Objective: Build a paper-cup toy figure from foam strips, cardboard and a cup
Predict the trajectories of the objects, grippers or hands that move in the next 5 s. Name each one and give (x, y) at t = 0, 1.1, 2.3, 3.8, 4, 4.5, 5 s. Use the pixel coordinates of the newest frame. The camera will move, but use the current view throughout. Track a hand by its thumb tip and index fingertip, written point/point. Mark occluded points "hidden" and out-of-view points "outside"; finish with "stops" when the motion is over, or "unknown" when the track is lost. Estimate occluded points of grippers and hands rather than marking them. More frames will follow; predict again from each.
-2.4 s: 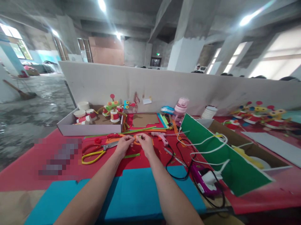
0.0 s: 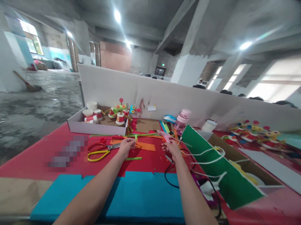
pink hot glue gun: hidden (149, 138) (147, 141) (147, 141) (148, 140) (157, 139) (157, 142)

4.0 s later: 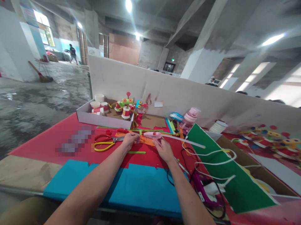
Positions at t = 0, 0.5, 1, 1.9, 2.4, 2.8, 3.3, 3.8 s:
pink hot glue gun: (154, 136) (163, 135) (163, 138) (166, 140) stops
small green foam piece on a thin stick: (141, 133) (140, 130) (141, 131) (145, 134) (146, 134) (146, 134) (146, 135) (148, 138)
left hand: (142, 135)/(140, 137) (141, 133)/(140, 134) (143, 133)/(141, 135) (146, 137)/(144, 137) (147, 137)/(145, 138) (147, 137)/(146, 135) (147, 138)/(145, 137) (147, 139)/(150, 138)
right hand: (154, 141)/(154, 136) (161, 137)/(161, 138) (162, 139)/(164, 140) (146, 138)/(146, 136) (147, 137)/(147, 136) (148, 137)/(148, 136) (147, 138)/(147, 137) (149, 139)/(150, 138)

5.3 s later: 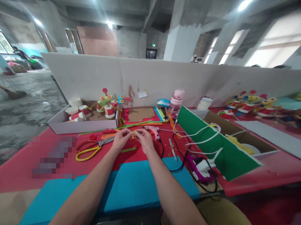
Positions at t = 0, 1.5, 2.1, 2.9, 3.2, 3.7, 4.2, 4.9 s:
pink hot glue gun: (153, 130) (153, 130) (153, 130) (159, 124) (151, 128) (140, 130) (141, 132) (138, 135)
small green foam piece on a thin stick: (134, 133) (131, 134) (132, 134) (128, 133) stops
right hand: (135, 132)/(137, 131) (133, 134)/(133, 133) (134, 133)/(135, 132) (157, 130)/(158, 128) (154, 125)/(145, 131) (137, 134)/(138, 137) (140, 137)/(142, 137) (137, 139)/(138, 137)

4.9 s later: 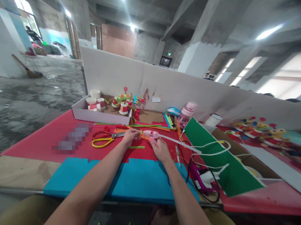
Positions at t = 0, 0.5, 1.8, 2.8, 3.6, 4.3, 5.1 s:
pink hot glue gun: (153, 135) (153, 135) (153, 134) (158, 133) (160, 135) stops
left hand: (142, 132)/(140, 133) (142, 132)/(141, 133) (142, 132)/(141, 133) (143, 131)/(141, 132) (145, 130)/(144, 130) (146, 131)/(144, 128) (145, 132)/(148, 132)
right hand: (151, 139)/(150, 137) (151, 139)/(150, 136) (151, 138)/(150, 136) (157, 131)/(160, 132) (146, 130)/(145, 129) (146, 130)/(145, 130) (146, 131)/(147, 132)

